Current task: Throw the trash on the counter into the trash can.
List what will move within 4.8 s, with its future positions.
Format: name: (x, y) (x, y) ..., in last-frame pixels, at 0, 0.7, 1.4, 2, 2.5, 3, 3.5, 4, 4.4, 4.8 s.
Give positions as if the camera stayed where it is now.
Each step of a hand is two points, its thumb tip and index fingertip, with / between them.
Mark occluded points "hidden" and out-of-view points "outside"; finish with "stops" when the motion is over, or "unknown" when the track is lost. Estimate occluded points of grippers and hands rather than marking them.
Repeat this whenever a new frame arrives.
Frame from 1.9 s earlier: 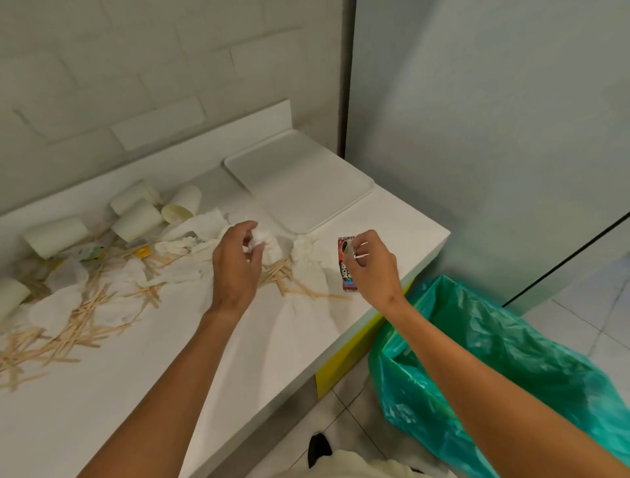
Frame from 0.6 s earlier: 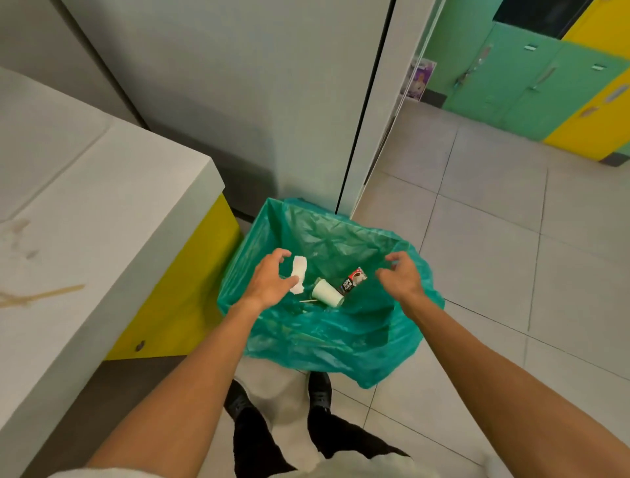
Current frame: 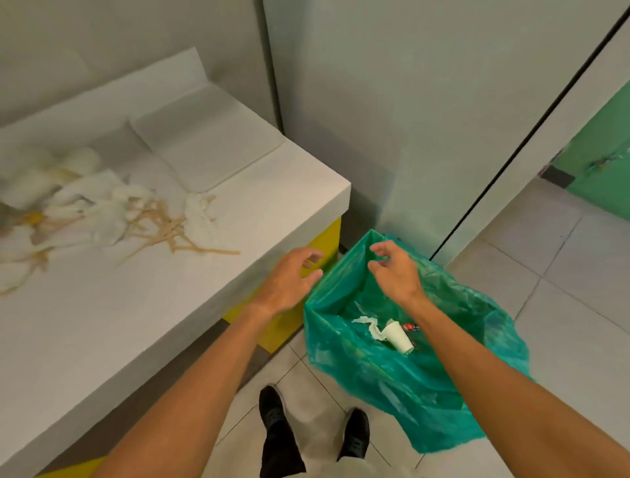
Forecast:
crumpled white tissue: (108, 225) (108, 225) (99, 218) (142, 197) (345, 250) (382, 298) (391, 331) stops
crumpled white tissue: (200, 219) (200, 219) (182, 218) (206, 190) (394, 266) (439, 319) (422, 329) stops
green and white tea packet: hidden hidden hidden hidden (116, 221) (116, 221) (116, 221) (116, 221) (116, 221) (102, 224)
left hand: (321, 271)/(324, 256) (122, 241)/(117, 223) (89, 227)/(99, 220) (115, 179)/(108, 175) (338, 237)/(346, 235) (393, 294)/(391, 280) (345, 273)/(349, 263) (189, 243)/(194, 234) (85, 240)/(93, 231) (83, 226)/(97, 217)
right hand: (371, 263)/(370, 249) (200, 231)/(196, 217) (177, 208)/(174, 206) (215, 178)/(219, 179) (402, 270)/(403, 265) (443, 320)/(443, 310) (384, 268)/(380, 258) (247, 231)/(240, 225) (148, 228)/(136, 226) (105, 240)/(103, 223)

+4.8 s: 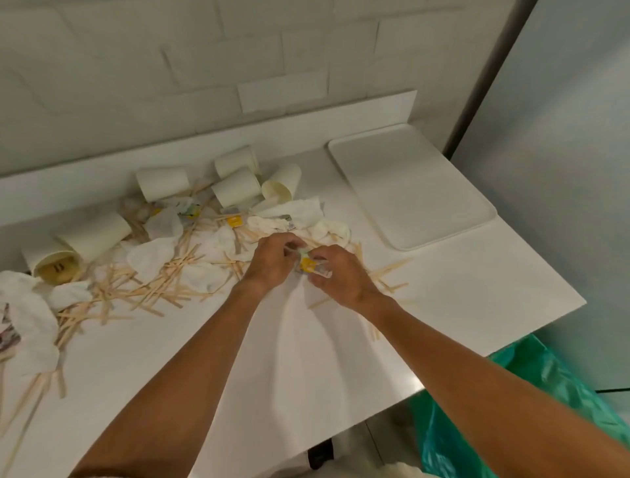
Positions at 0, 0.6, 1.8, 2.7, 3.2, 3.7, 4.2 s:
green and white tea packet: (302, 253) (305, 257) (367, 246) hidden hidden hidden hidden
small yellow tea packet: (310, 265) (317, 261) (412, 250) outside hidden hidden hidden
left hand: (290, 252)/(303, 246) (306, 264)/(302, 255) (359, 253)/(357, 266) (595, 453)/(582, 434) (542, 410)/(541, 388) (342, 359)/(337, 330) (135, 338)/(130, 318)
right hand: (311, 276)/(310, 256) (317, 267)/(317, 260) (416, 257)/(419, 252) outside (606, 425)/(604, 407) (392, 339)/(384, 322) (213, 306)/(203, 293)

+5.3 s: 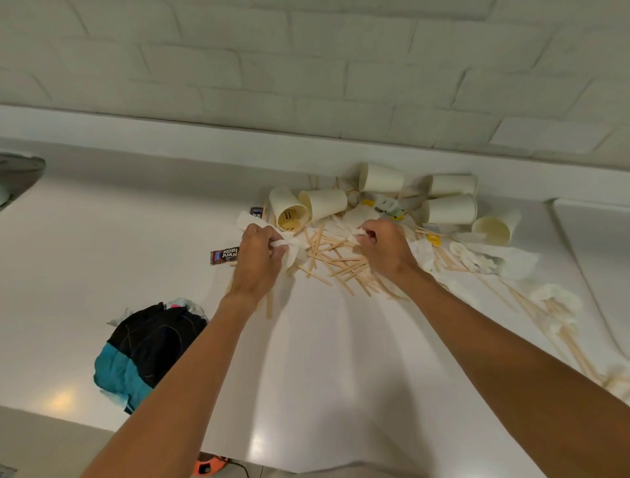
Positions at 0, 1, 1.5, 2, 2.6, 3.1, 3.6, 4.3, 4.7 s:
long white tissue: (283, 246) (621, 406) outside outside outside hidden hidden hidden hidden
crumpled white tissue: (352, 225) outside outside outside outside hidden hidden hidden hidden
white paper cup: (287, 209) (287, 209) (287, 209) (287, 209) (287, 209) (287, 209) (283, 205) (306, 217) (337, 205)
white paper cup: (324, 203) (324, 203) (324, 203) (324, 203) (324, 203) (324, 203) (326, 204) (336, 215) (372, 224)
yellow tea bag envelope: (291, 217) (291, 217) (291, 217) (291, 217) (291, 217) (291, 217) (297, 218) (306, 219) (327, 243)
left hand: (281, 245)/(281, 244) outside outside outside outside (362, 247)/(362, 225) (302, 204)/(293, 193) (319, 201)/(317, 198) (348, 219)/(338, 179)
right hand: (363, 236)/(365, 246) outside outside outside outside (431, 257)/(432, 238) (336, 217)/(336, 189) (341, 229)/(332, 198) (385, 244)/(374, 205)

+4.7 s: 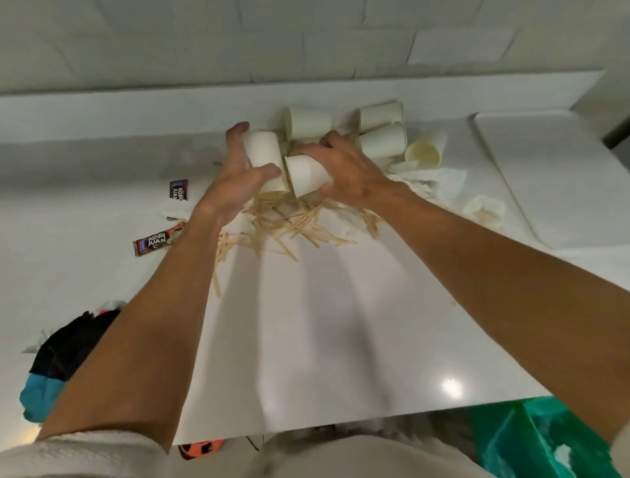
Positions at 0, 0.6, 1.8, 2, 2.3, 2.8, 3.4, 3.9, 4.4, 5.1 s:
white paper cup: (265, 160) (454, 190) (563, 477) stops
white paper cup: (308, 173) (504, 227) outside stops
white paper cup: (382, 142) (382, 142) (382, 142) (382, 142) (382, 142) (382, 142) (382, 142) (385, 141) (372, 125) (575, 231)
white paper cup: (426, 150) (426, 150) (426, 150) (426, 150) (426, 150) (426, 150) (426, 150) (420, 146) (441, 118) outside
yellow tea bag envelope: (262, 202) (305, 234) stops
left hand: (276, 171)/(254, 128) (504, 225)/(507, 164) outside outside outside (481, 243)/(480, 222) (392, 164)/(395, 148) (387, 154)/(386, 129) (381, 137)/(376, 104) outside
right hand: (321, 191)/(301, 151) (554, 270)/(564, 220) outside outside outside (543, 271)/(545, 239) (433, 172)/(439, 148) (404, 150)/(409, 145) (432, 131)/(453, 111) outside

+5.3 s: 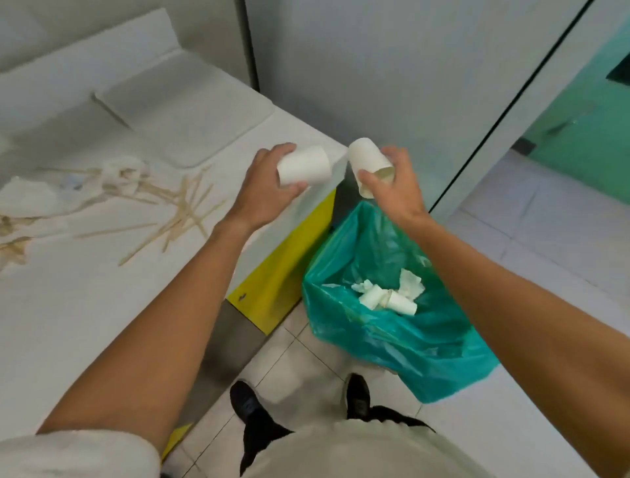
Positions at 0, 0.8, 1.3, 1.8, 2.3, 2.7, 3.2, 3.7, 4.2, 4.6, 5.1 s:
white paper cup: (303, 167) (362, 279) (362, 279) (362, 279) (362, 279) (362, 279) (362, 279) (362, 279) (362, 279) (362, 279) hidden
white paper cup: (370, 166) (427, 301) stops
white paper cup: outside outside outside outside outside outside outside (83, 177) (310, 227) (354, 259) (363, 281)
white paper cup: outside outside outside outside outside outside outside (160, 146) (360, 203) (406, 266) (391, 299)
left hand: (305, 184)/(293, 147) (367, 256)/(359, 228) (241, 190)/(238, 168) outside outside outside outside (60, 187)/(5, 158) (324, 241)/(306, 204) (390, 278)/(363, 234) (343, 269)/(321, 235)
right hand: (360, 171)/(380, 153) (419, 248)/(425, 236) (282, 174)/(279, 156) (64, 170)/(51, 153) outside outside outside (118, 158)/(130, 122) (365, 212)/(381, 189) (430, 257)/(446, 239) (375, 246)/(375, 222)

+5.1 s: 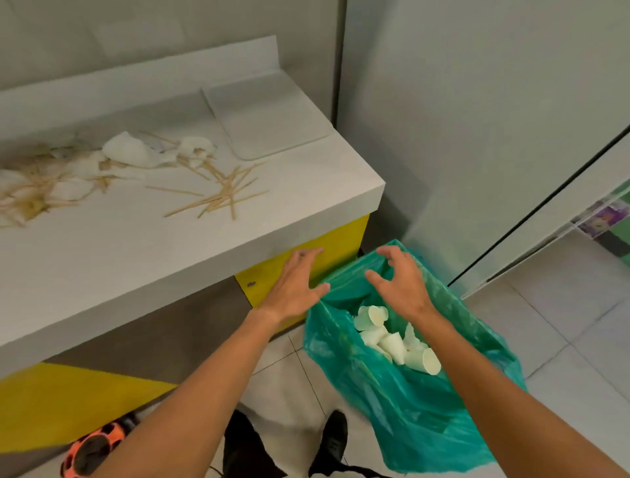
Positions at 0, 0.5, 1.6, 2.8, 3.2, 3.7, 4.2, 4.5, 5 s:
folded white tissue: (131, 150) (131, 150) (159, 170) (158, 126) (295, 196) (375, 300) (372, 315) stops
crumpled white tissue: (195, 149) (195, 149) (197, 167) (230, 147) (342, 198) (416, 321) (386, 342) stops
left hand: (330, 282)/(323, 245) (209, 230)/(203, 206) (147, 163)/(148, 152) (123, 123)/(117, 114) (269, 186)/(275, 187) (368, 286)/(373, 284) (375, 288)/(376, 273) (327, 248)/(331, 233) (156, 206)/(158, 192)
right hand: (366, 272)/(375, 250) (259, 212)/(259, 193) (180, 146)/(180, 152) (206, 136)/(210, 126) (337, 193)/(343, 191) (428, 321)/(427, 317) (414, 302)/(413, 290) (361, 250)/(359, 237) (209, 193)/(200, 182)

